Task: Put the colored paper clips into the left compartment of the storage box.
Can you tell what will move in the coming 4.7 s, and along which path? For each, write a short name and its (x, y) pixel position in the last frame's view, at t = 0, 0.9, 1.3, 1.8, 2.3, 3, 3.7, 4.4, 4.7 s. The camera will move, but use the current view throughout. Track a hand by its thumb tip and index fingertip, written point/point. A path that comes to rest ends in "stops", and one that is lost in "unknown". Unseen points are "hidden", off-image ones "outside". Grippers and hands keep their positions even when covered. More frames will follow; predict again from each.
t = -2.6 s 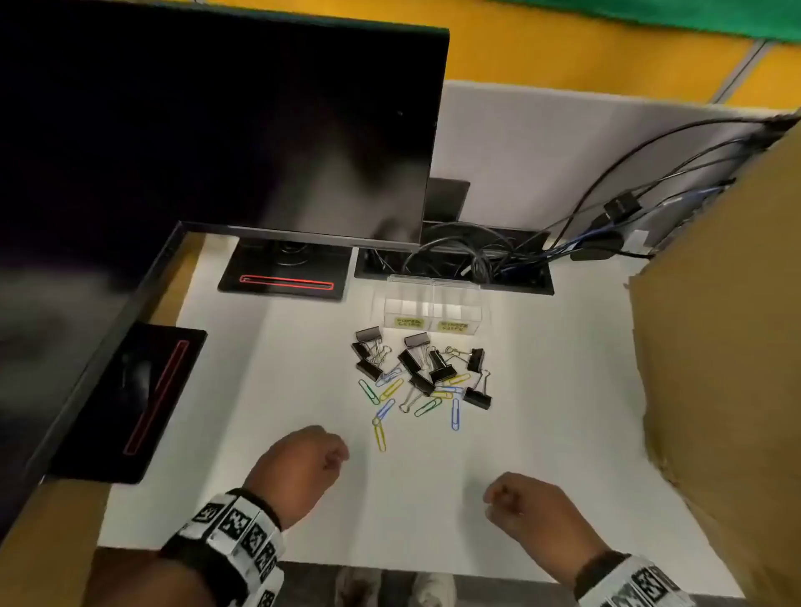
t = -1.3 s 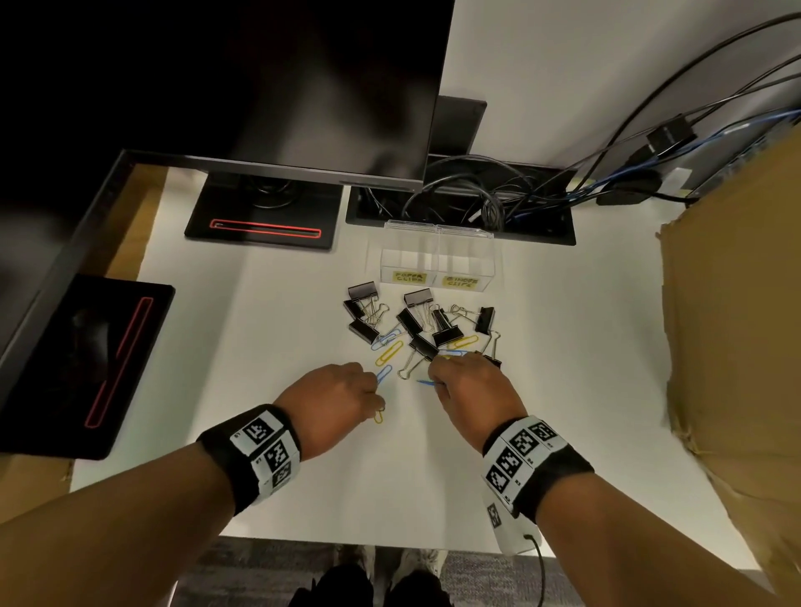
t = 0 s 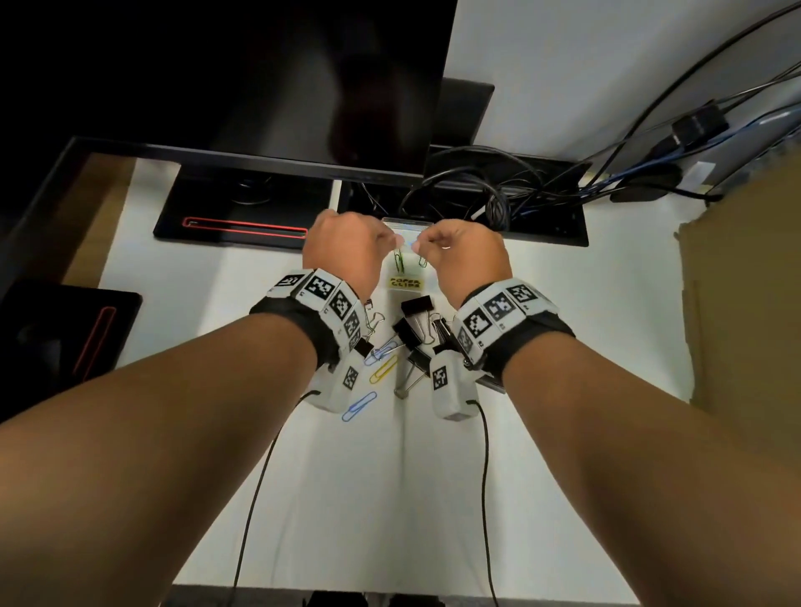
yellow paper clip: (383, 369) (383, 369) (390, 360) (397, 299) (403, 237) hidden hidden hidden hidden
yellow paper clip: hidden (441, 375) (445, 376) (467, 330) (420, 238) hidden hidden hidden hidden
blue paper clip: (382, 352) (382, 352) (382, 352) (382, 352) (382, 352) (386, 345) (380, 347) (398, 246) (420, 260)
yellow paper clip: (470, 368) (470, 368) (470, 368) (470, 368) (467, 368) (464, 367) (464, 373) (431, 246) hidden
left hand: (397, 229)/(392, 233) (370, 402)/(354, 411) (376, 388)/(367, 385) (379, 347)/(369, 352) (389, 228)/(393, 243) (379, 359)/(368, 364) (349, 380)/(344, 377) (380, 256)/(368, 274) (397, 268)/(408, 271)
right hand: (419, 238)/(419, 242) (461, 383)/(464, 390) (469, 387)/(471, 396) (477, 344)/(475, 349) (438, 242)/(428, 250) (481, 375)/(475, 364) (483, 379)/(483, 385) (447, 245)/(433, 248) (498, 276)/(482, 267)

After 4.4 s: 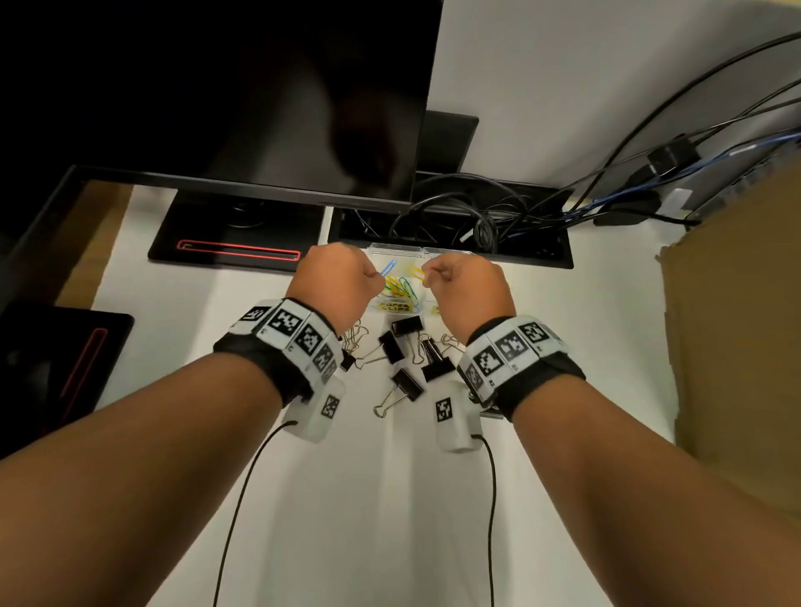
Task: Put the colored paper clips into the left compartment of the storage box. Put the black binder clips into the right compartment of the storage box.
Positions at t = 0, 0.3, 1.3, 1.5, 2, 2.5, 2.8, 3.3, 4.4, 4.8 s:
blue paper clip: (387, 269) (409, 282) (409, 282) (409, 282) hidden hidden hidden hidden hidden hidden
black binder clip: (390, 347) (390, 347) (390, 347) (390, 347) (390, 347) (390, 347) (390, 347) (390, 347) (406, 337) (411, 334)
black binder clip: (407, 384) (407, 384) hidden hidden (456, 318) (453, 261) (449, 290) (449, 290) hidden hidden
black binder clip: (438, 368) (438, 368) (438, 368) (438, 368) (438, 368) (438, 368) (438, 368) (438, 368) (428, 332) (440, 338)
black binder clip: (477, 352) (477, 352) (489, 371) (491, 375) (497, 386) (479, 358) (474, 357) (474, 357) (459, 346) (464, 351)
black binder clip: (479, 402) (479, 402) (489, 393) (484, 400) (516, 381) (520, 328) (500, 272) (463, 293) stops
left hand: (369, 280)/(356, 298) (385, 291)/(395, 294) (441, 378)/(433, 362) (425, 383)/(436, 367) (440, 322)/(444, 322) (461, 259)/(464, 245) (433, 247)/(438, 227) (377, 303)/(386, 299) (392, 356)/(404, 335) (406, 350)/(410, 328)
right hand: (433, 269)/(420, 272) (483, 299)/(467, 291) (467, 401)/(466, 358) (477, 404)/(462, 385) (491, 397)/(490, 383) (505, 322)/(509, 310) (481, 260)/(479, 251) (454, 268)/(449, 259) (453, 353)/(454, 332) (461, 355)/(461, 336)

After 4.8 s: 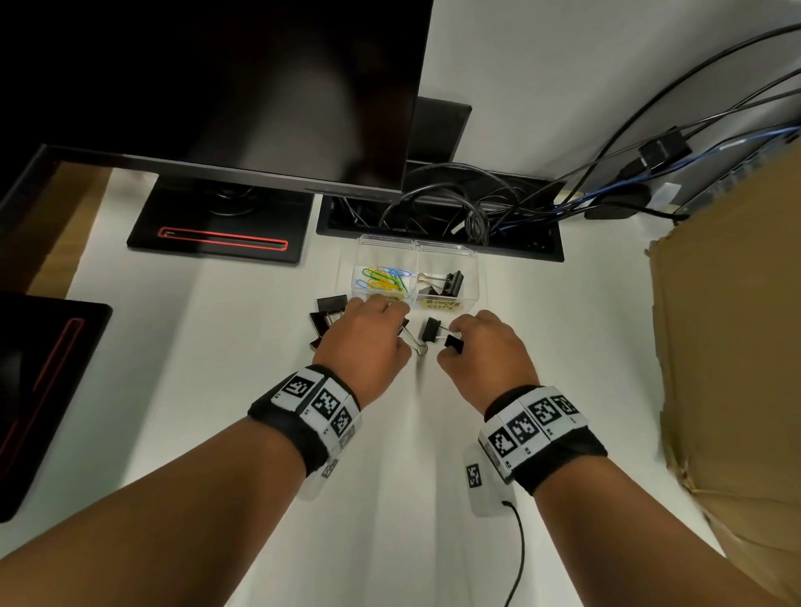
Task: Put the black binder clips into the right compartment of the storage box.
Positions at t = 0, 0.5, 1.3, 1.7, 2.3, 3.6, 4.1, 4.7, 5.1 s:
black binder clip: (332, 304) (332, 304) hidden hidden hidden (333, 315) (325, 338) (331, 339) (342, 340)
black binder clip: (315, 343) (315, 343) hidden hidden hidden (328, 349) (352, 367) (377, 377) (399, 371)
black binder clip: (400, 325) (409, 327) (421, 297) (458, 259) hidden hidden hidden hidden hidden
black binder clip: (454, 343) (460, 330) (451, 346) (497, 326) (466, 246) hidden hidden hidden hidden
left hand: (395, 342)/(400, 320) (395, 330)/(392, 331) (405, 297)/(406, 296) (435, 253)/(436, 258) (396, 261)/(410, 229) (309, 342)/(342, 325) (319, 345)/(323, 341) (324, 343)/(321, 332) (317, 342)/(347, 323)
right hand: (451, 347)/(452, 328) (453, 333)/(454, 327) (447, 349)/(448, 343) (503, 320)/(501, 313) (465, 233)/(460, 230) (331, 364)/(331, 343) (359, 372)/(359, 360) (372, 386)/(377, 370) (393, 378)/(389, 356)

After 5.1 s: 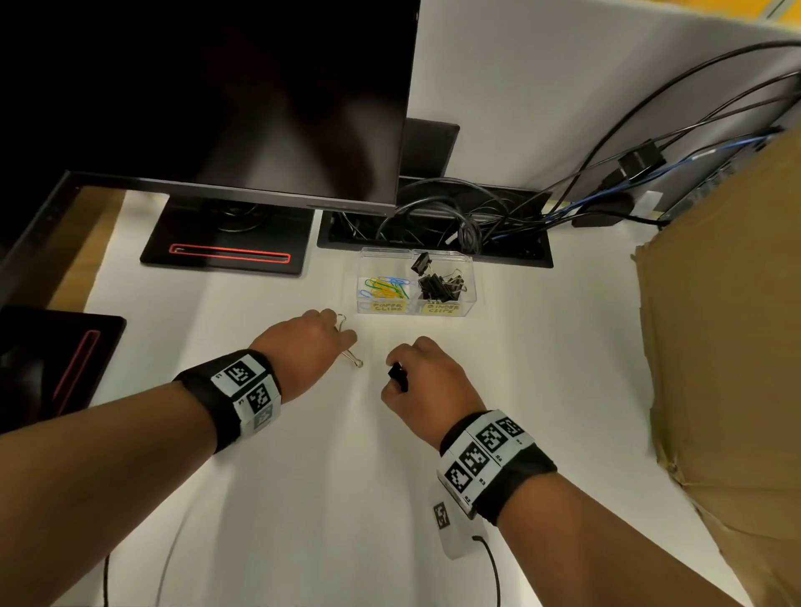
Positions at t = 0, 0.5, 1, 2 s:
black binder clip: (343, 345) (334, 342) (338, 349) (437, 243)
black binder clip: (398, 375) (436, 349) (441, 346) (483, 273)
left hand: (319, 347)/(347, 330) (315, 351)/(331, 349) (333, 357)/(333, 338) (439, 243)/(431, 261)
right hand: (391, 379)/(388, 359) (425, 355)/(419, 340) (433, 352)/(428, 338) (481, 255)/(480, 251)

